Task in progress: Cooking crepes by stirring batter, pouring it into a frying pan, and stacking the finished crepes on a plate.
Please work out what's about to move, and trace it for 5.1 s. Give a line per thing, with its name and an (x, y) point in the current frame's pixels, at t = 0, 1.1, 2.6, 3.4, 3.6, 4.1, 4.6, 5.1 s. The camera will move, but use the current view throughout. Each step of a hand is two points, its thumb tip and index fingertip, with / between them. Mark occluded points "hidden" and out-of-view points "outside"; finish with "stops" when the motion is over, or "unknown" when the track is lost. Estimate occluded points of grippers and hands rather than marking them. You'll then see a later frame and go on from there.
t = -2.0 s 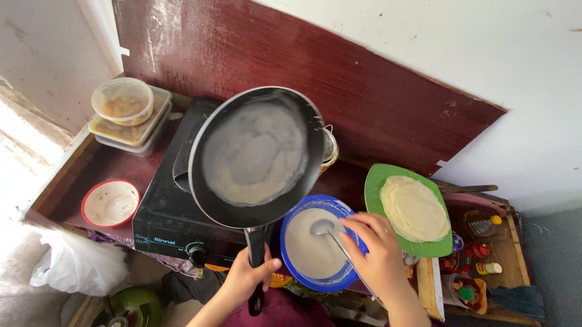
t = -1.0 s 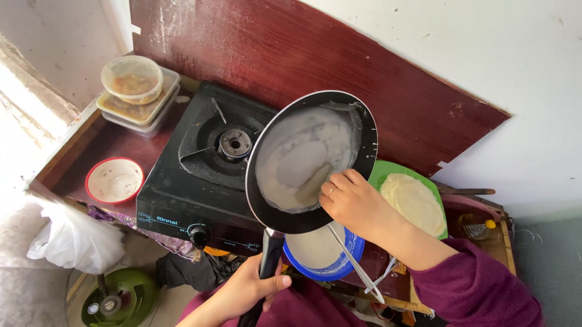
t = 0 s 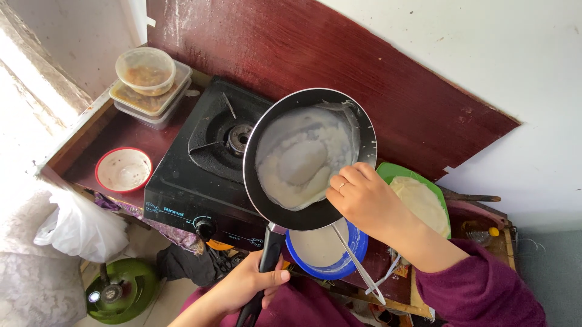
black frying pan: (307, 167) (255, 144) (245, 138) stops
metal ladle: (352, 256) (352, 256) (348, 233) (355, 223) (355, 221) (336, 240) (342, 249) (336, 247)
left hand: (292, 274)/(271, 276) (260, 216)/(245, 235) (227, 225)/(259, 235) (294, 261)/(293, 260) (292, 261)/(289, 257) (293, 261)/(284, 248) stops
right hand: (347, 180)/(344, 200) (363, 236)/(359, 224) (364, 266)/(359, 241) (374, 252)/(376, 250) (367, 243)/(369, 239) (354, 258)/(354, 254) (360, 263)/(359, 260) (354, 265)/(356, 261)

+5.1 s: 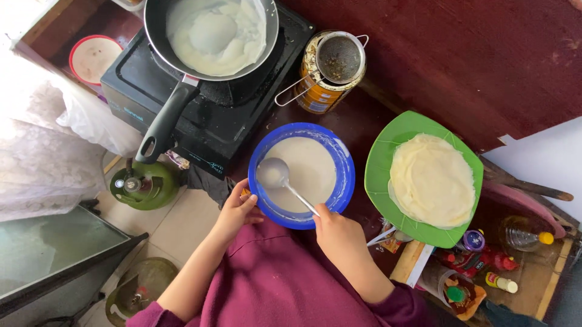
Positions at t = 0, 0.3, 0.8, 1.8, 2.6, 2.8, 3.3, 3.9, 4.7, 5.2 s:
metal ladle: (296, 193) (294, 188) (297, 198) (302, 208) (299, 198) (305, 203) (303, 202) (306, 206) (313, 211) (314, 212)
left hand: (256, 196)/(255, 181) (254, 195)/(256, 181) (253, 192)/(252, 186) (252, 194)/(251, 190) stops
right hand: (317, 220)/(321, 216) (315, 215)/(320, 213) (321, 229)/(325, 226) (331, 239)/(333, 233) (326, 228)/(326, 221) (335, 229)/(336, 226) (332, 226)/(334, 224) (337, 222)/(335, 220) (343, 227)/(340, 225) (344, 230)/(341, 228)

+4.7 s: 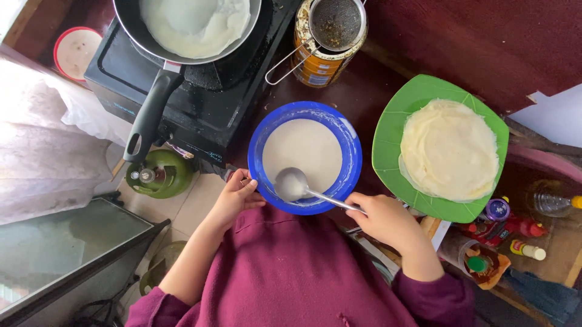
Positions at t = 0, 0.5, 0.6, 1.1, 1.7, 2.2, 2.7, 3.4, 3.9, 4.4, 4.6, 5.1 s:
metal ladle: (317, 194) (319, 196) (312, 194) (332, 196) (335, 193) (313, 154) (311, 182) (316, 157) (307, 172) (300, 182) (297, 168) (302, 164)
right hand: (349, 210)/(347, 208) (351, 213)/(348, 211) (344, 209)/(341, 208) (369, 218)/(362, 212) (374, 216)/(366, 207) (335, 182)/(335, 175) (341, 211)/(338, 200) (333, 186)/(333, 174) (324, 189)/(319, 181) (327, 215)/(318, 196) (321, 202)/(315, 187) (327, 198)/(318, 180)

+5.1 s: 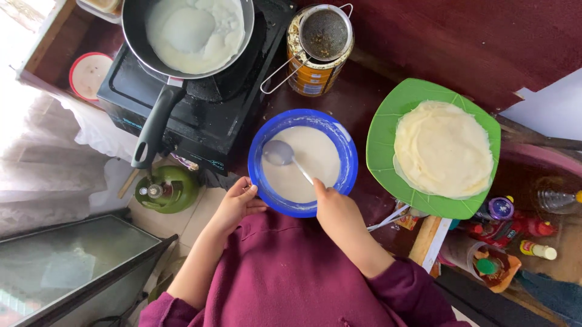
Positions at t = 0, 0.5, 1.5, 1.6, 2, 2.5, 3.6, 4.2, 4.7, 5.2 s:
metal ladle: (300, 168) (302, 168) (317, 165) (313, 162) (300, 162) (300, 155) (313, 155) (325, 164) (323, 164) (310, 147)
left hand: (256, 187)/(258, 187) (257, 186)/(259, 183) (256, 188)/(262, 172) stops
right hand: (326, 200)/(317, 183) (321, 195)/(319, 187) (320, 190)/(323, 186) (315, 189)/(318, 184) (305, 191)/(307, 184) (304, 187)/(308, 178) (315, 186)/(319, 179) (324, 185)/(329, 181) (324, 180)/(329, 173) (326, 174)/(326, 169)

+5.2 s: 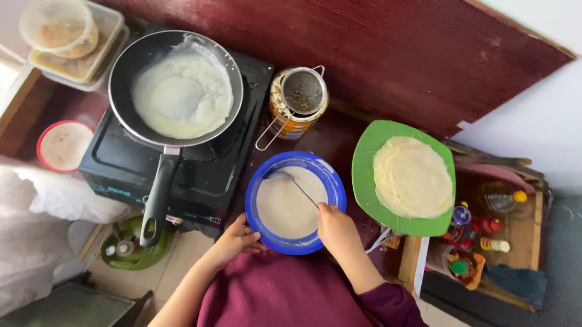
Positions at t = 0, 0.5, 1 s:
metal ladle: (302, 190) (300, 217) (297, 220)
right hand: (321, 214)/(319, 209) (331, 240)/(329, 238) (338, 251)/(317, 229)

